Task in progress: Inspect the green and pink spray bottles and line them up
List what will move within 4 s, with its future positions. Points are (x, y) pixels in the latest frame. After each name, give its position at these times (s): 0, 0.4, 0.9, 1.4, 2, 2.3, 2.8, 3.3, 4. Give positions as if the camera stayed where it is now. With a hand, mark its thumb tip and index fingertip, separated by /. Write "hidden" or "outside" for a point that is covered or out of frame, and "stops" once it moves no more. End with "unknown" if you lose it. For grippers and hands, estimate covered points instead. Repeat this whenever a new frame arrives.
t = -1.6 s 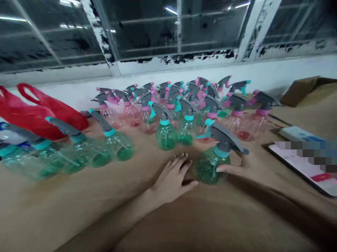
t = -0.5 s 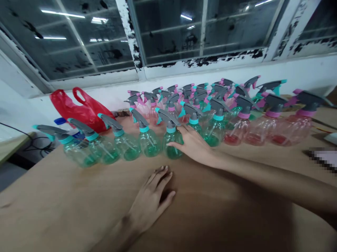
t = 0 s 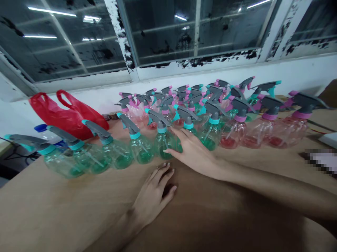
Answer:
green spray bottle: (189, 129) (189, 129) (191, 135) (221, 172) (263, 169) (260, 168) (263, 155) (260, 152) (263, 152)
left hand: (173, 186)/(175, 172) (183, 170)/(185, 162) (186, 168)/(186, 162) (222, 194)/(206, 157) (256, 199)/(242, 153) (258, 201)/(242, 156) (216, 188)/(212, 159) (218, 188)/(213, 163) (217, 186)/(214, 162)
right hand: (168, 149)/(170, 127) (201, 137)/(202, 129) (188, 140)/(194, 127) (226, 181)/(225, 160) (255, 162)/(239, 142) (249, 156)/(236, 143) (245, 148)/(231, 140) (246, 145)/(231, 143) (246, 146)/(231, 133)

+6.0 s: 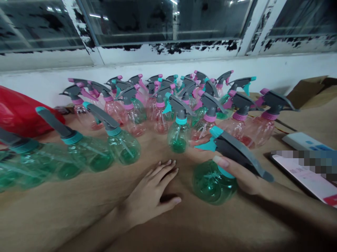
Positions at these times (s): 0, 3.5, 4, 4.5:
left hand: (179, 200)/(179, 171) (180, 201)/(180, 171) (181, 201)/(180, 170) (178, 192)/(177, 169)

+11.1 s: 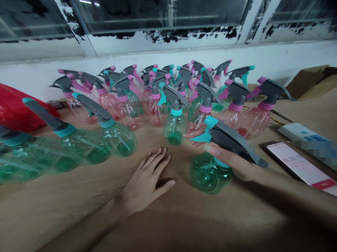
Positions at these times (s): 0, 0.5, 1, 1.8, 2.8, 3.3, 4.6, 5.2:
green spray bottle: (213, 164) (213, 164) (213, 164) (214, 164) (154, 151) (145, 132) (147, 129) (147, 129)
green spray bottle: (175, 122) (175, 122) (175, 122) (175, 122) (175, 122) (175, 122) (176, 130) (204, 177)
left hand: (174, 181)/(172, 157) (174, 181)/(171, 157) (173, 181)/(171, 157) (174, 181)/(170, 157) (138, 206)/(141, 186) (152, 189)/(155, 173) (166, 173)/(169, 162) (205, 196)/(192, 156)

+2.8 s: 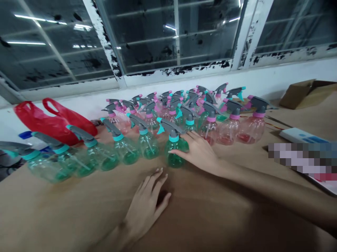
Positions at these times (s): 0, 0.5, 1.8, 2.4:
green spray bottle: (176, 148) (168, 136) (171, 133) (171, 133)
green spray bottle: (190, 127) (190, 127) (190, 135) (215, 164)
left hand: (167, 192)/(168, 176) (175, 181)/(177, 168) (186, 166)/(187, 158) (218, 183)/(205, 152)
right hand: (171, 152)/(179, 140) (164, 138)/(172, 129) (185, 135)/(194, 128) (211, 165)/(212, 147)

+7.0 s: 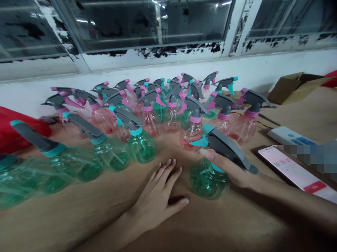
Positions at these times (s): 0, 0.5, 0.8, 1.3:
right hand: (201, 155)/(201, 154) (200, 154)/(200, 152) (200, 154)/(209, 156) (198, 158)/(216, 164)

